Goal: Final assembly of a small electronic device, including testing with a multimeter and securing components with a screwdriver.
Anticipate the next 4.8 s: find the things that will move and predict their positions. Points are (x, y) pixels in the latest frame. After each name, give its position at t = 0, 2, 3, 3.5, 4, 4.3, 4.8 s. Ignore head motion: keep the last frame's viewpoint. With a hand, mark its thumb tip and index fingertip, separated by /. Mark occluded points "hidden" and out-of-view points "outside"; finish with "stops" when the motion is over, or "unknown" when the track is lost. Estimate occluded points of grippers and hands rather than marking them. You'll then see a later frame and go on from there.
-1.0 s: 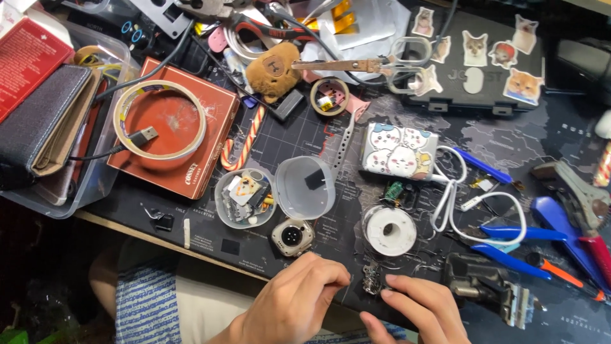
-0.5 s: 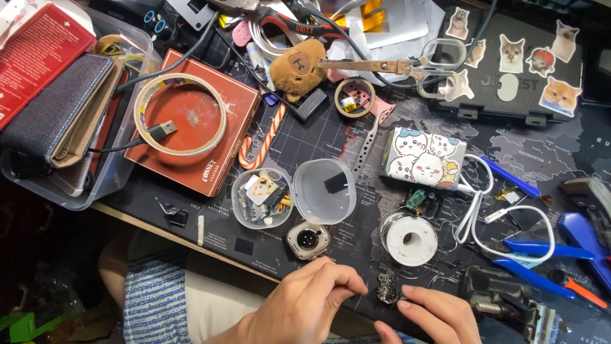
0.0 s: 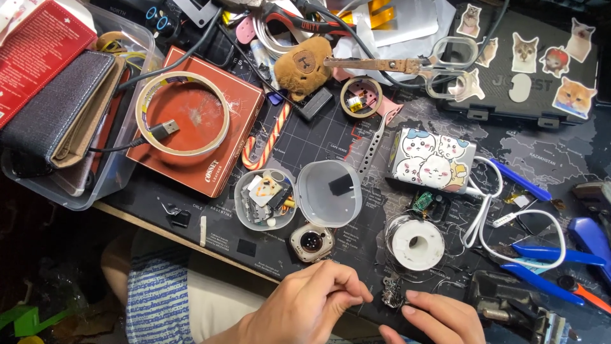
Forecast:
orange and black precision screwdriver: (586, 295) (586, 295) (586, 295) (586, 295) (586, 295) (586, 295) (599, 284)
clump of tiny screws and metal bits: (392, 290) (404, 305) (389, 284) stops
left hand: (353, 292)/(354, 291) (368, 307)/(349, 297) (366, 307)/(354, 306) (360, 306)/(360, 301) (360, 312)/(364, 305) (356, 310)/(360, 307) (362, 311)/(363, 312)
right hand: (380, 323)/(405, 307) (427, 330)/(426, 314) (418, 321)/(430, 300) (543, 224)/(568, 207) (584, 103)/(591, 74) outside (605, 311)/outside

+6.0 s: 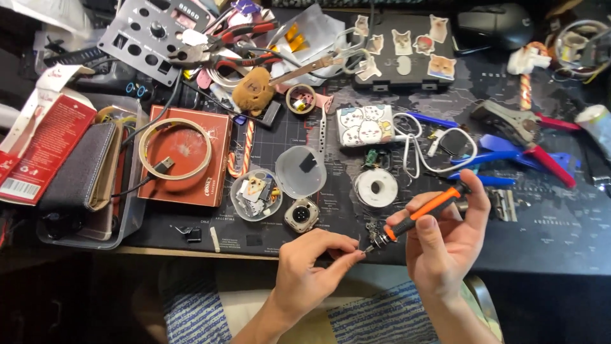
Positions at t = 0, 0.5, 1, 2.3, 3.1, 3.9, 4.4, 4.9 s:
orange and black precision screwdriver: (423, 211) (421, 236) (415, 250) (381, 233) (355, 225) (313, 222) (308, 226) (313, 223)
left hand: (363, 253)/(353, 252) (356, 248)/(344, 250) (348, 247)/(340, 249) (298, 227)/(298, 216) (294, 225)/(298, 213) (293, 228)/(299, 212) (299, 230)/(303, 213) (301, 230)/(306, 212)
right hand: (426, 217)/(464, 174) (421, 241)/(485, 216) (413, 255)/(476, 243) (418, 238)/(368, 220) (353, 231)/(360, 217) (320, 246)/(315, 234) (300, 254)/(284, 239) (335, 235)/(306, 218)

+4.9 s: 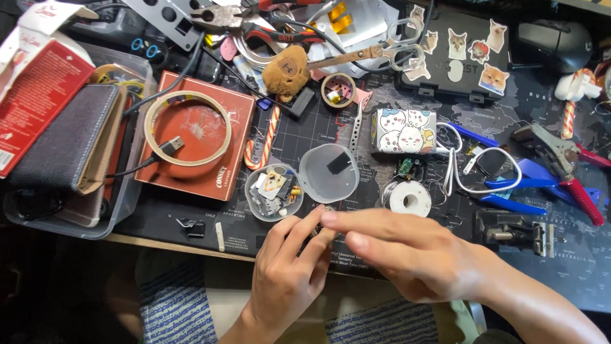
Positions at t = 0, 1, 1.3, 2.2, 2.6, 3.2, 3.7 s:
orange and black precision screwdriver: (360, 248) (373, 241) (373, 244) (372, 250) (378, 234) (378, 237) (375, 243)
right hand: (376, 261)/(352, 242) (365, 269)/(342, 240) (373, 266)/(343, 242) (368, 268)/(335, 259) (372, 260)/(347, 245) (368, 257)/(346, 239) (370, 266)/(346, 241)

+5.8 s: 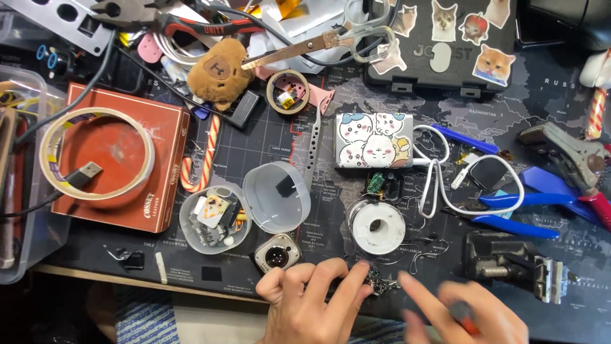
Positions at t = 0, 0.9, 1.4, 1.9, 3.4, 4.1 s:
orange and black precision screwdriver: (467, 320) (422, 303) (416, 305) (415, 299) (438, 288) (442, 289)
left hand: (369, 282)/(364, 266) (363, 266)/(354, 282) (351, 279)/(356, 289) (365, 279)/(360, 282) (355, 270)/(352, 282) (367, 271)/(375, 278)
right hand: (415, 310)/(430, 308) (383, 282)/(380, 277) (385, 275)/(393, 292) (383, 285)/(380, 282) (388, 290)/(387, 267) (404, 285)/(390, 269)

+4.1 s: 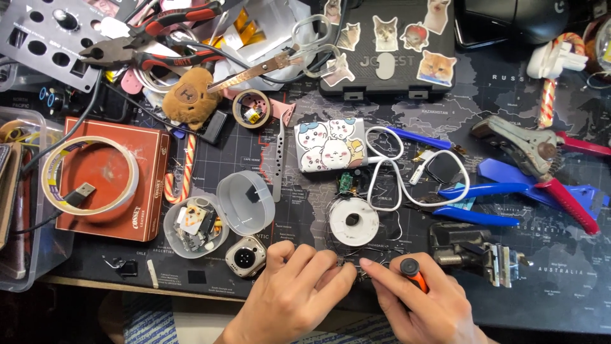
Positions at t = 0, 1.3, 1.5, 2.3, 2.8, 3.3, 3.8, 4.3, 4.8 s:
orange and black precision screwdriver: (415, 276) (287, 328) (259, 301) (243, 289) (261, 293) (260, 282) (221, 293) (206, 298) (212, 293)
left hand: (336, 261)/(346, 267) (199, 302)/(204, 293) (206, 298)/(205, 292) (202, 287)/(201, 287) (201, 295)/(207, 292) (218, 302)/(205, 287) (218, 285)/(213, 275) stops
right hand: (381, 276)/(366, 260) (293, 330)/(334, 308) (275, 308)/(268, 279) (247, 297)/(255, 262) (280, 284)/(263, 272) (267, 299)/(257, 271) (235, 286)/(198, 290) (231, 287)/(170, 318) (233, 282)/(187, 303)

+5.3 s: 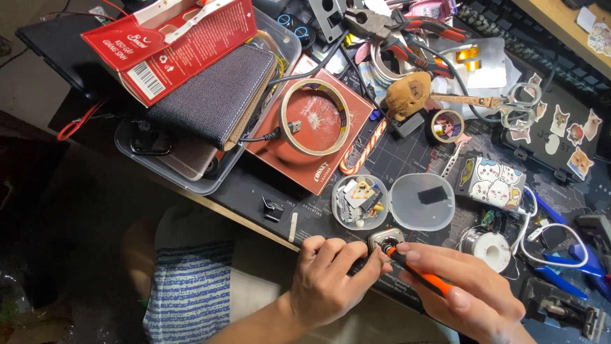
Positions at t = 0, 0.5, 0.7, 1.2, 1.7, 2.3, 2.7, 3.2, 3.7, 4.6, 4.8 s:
orange and black precision screwdriver: (425, 275) (395, 254) (396, 252) hidden hidden hidden (429, 260) (425, 258) (420, 256) hidden hidden
left hand: (389, 261)/(381, 257) (380, 262)/(379, 262) (390, 270)/(388, 256) (391, 267)/(385, 259) (381, 261)/(385, 256) (391, 266)/(389, 255) (390, 261)/(381, 261) (398, 265)/(391, 251) (379, 261)/(376, 262) (395, 262)/(386, 255) (402, 277)/(386, 253)
right hand: (405, 271)/(421, 263) (397, 284)/(409, 261) (406, 281)/(411, 258) (418, 281)/(405, 268) (393, 286)/(406, 256) (420, 277)/(407, 252) (410, 282)/(404, 260) (428, 274)/(408, 244) (402, 283)/(408, 260) (428, 277)/(407, 250) (412, 284)/(405, 251)

